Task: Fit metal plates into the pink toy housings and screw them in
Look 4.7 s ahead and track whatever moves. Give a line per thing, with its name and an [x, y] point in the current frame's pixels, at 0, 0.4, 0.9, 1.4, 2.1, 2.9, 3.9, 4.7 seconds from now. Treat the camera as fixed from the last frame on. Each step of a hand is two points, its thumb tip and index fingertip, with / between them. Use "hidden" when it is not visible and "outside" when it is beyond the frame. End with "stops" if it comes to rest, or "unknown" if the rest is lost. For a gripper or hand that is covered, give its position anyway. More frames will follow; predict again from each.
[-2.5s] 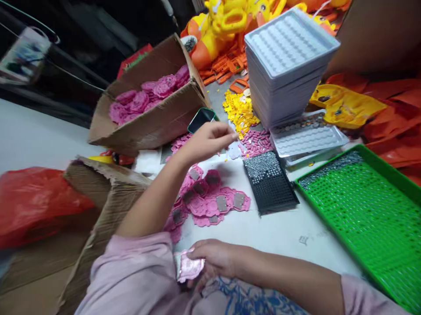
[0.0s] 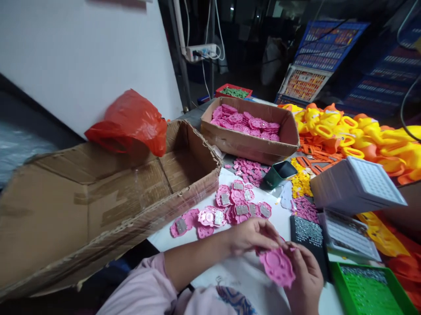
pink toy housing with metal plate: [278, 266] [271, 220] [273, 231] [273, 234] [269, 237] [277, 259] hidden [266, 246]
left hand: [280, 245]/[278, 239] [267, 221]/[265, 208] [272, 231]/[274, 225] [270, 233]/[276, 230] [272, 235]/[276, 230] [287, 260]/[284, 246] unknown

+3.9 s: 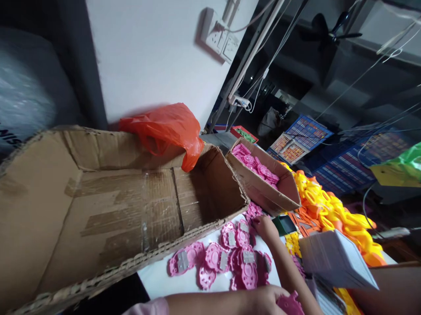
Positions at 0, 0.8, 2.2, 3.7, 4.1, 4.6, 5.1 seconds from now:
pink toy housing with metal plate: hidden [283, 310] [291, 313] outside outside outside outside
small pink plastic piece: hidden [320, 286] [300, 303] hidden hidden hidden hidden
right hand: [251, 220]/[254, 217] [322, 290]/[320, 282] outside/[303, 308] outside outside outside outside/[310, 308]

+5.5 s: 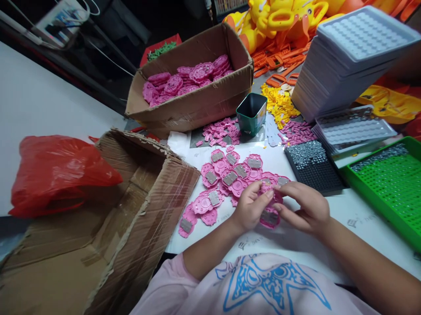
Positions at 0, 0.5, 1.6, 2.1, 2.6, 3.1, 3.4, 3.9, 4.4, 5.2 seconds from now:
pink toy housing with metal plate: [269, 206] [258, 198] [355, 215] [366, 217] stops
pink toy housing with metal plate: hidden hidden [251, 182] [261, 182] [293, 228] [260, 187] [246, 174] [256, 178] [256, 183] [256, 186]
left hand: [274, 191]/[274, 193] [254, 180]/[254, 187] [274, 198]/[269, 179] [281, 196]/[273, 178] [300, 240]/[290, 205] [259, 182]/[254, 172] [237, 171]/[228, 162] [255, 179]/[243, 163] [255, 185]/[249, 169] [254, 190]/[252, 173]
right hand: [275, 204]/[273, 189] [260, 208]/[263, 178] [361, 237]/[364, 220] [365, 233]/[376, 217] [292, 135]/[293, 137] [278, 133]/[284, 134] [272, 164]/[270, 162] [281, 176]/[280, 173] [280, 181]/[278, 179] [276, 188]/[274, 189]

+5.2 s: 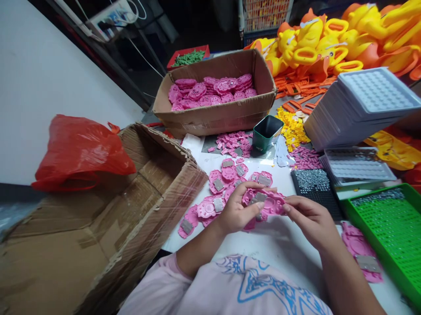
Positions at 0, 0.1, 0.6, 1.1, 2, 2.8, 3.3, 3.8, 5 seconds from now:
pink toy housing with metal plate: [265, 202] [266, 203] [271, 203] [256, 198] [263, 204] [265, 209] [265, 209] [259, 203] [272, 212]
small pink plastic piece: hidden hidden hidden hidden hidden hidden hidden [287, 186] [275, 198]
left hand: [265, 206]/[265, 190] [265, 208]/[265, 191] [270, 204]/[266, 187] [245, 196]/[242, 187] [259, 202]/[251, 191] [257, 211]/[254, 194] [257, 214]/[255, 195] [262, 215]/[262, 189] [276, 211]/[272, 197]
right hand: [283, 208]/[280, 208] [283, 209]/[283, 212] [291, 206]/[291, 209] [244, 169]/[245, 166] [238, 162]/[241, 158] [237, 162]/[240, 161] [238, 159]/[243, 162] [288, 188]/[293, 176] [280, 207]/[280, 197]

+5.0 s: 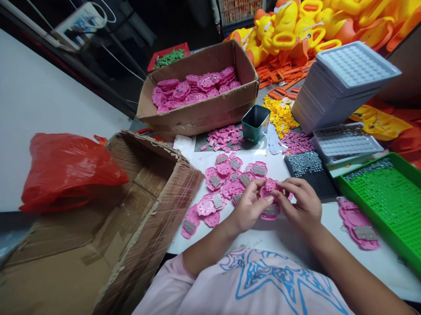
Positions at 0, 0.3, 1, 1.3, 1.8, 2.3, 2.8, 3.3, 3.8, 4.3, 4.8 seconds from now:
pink toy housing with metal plate: [269, 199] [271, 201] [268, 205] [263, 209] [261, 214] [265, 216] [262, 219] [263, 221] [264, 223] [262, 226] [268, 229]
left hand: [272, 197]/[268, 185] [267, 190]/[264, 195] [275, 200]/[275, 194] [262, 189]/[265, 191] [258, 190]/[264, 197] [268, 193]/[270, 200] [253, 195]/[268, 201] [258, 204]/[263, 207] [257, 193]/[270, 206] [259, 204]/[266, 220] [266, 201]/[278, 212]
right hand: [276, 193]/[275, 183] [276, 198]/[274, 188] [276, 206]/[273, 195] [272, 214]/[269, 197] [274, 214]/[270, 199] [272, 217]/[269, 199] [284, 217]/[278, 196] [283, 215]/[273, 194] [289, 218]/[277, 196] [291, 219]/[279, 197] [293, 220]/[278, 198]

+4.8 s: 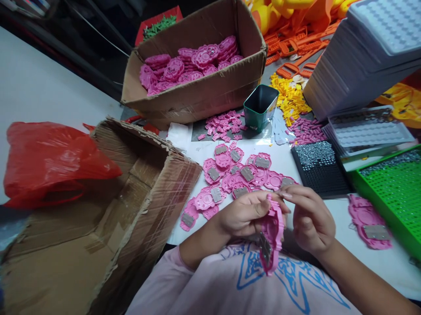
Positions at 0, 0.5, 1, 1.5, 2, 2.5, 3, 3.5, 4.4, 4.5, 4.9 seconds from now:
pink toy housing with metal plate: [270, 235] [269, 230] [261, 221] [256, 219] [255, 223] [270, 211] [266, 207] [323, 250] [337, 248] [337, 247] [339, 245]
left hand: [270, 205]/[283, 214] [278, 203]/[279, 206] [260, 186]/[264, 195] [249, 184]/[261, 195] [248, 185]/[262, 198] [278, 231]/[282, 213] [266, 207]/[270, 203] [339, 232]/[331, 226] [363, 236]/[350, 239] [364, 236]/[350, 239] [371, 235]/[355, 236]
right hand: [300, 224]/[284, 198] [301, 220]/[282, 196] [289, 210]/[273, 193] [286, 209]/[271, 194] [288, 212]/[275, 195] [277, 210]/[273, 202] [283, 235]/[281, 222] unknown

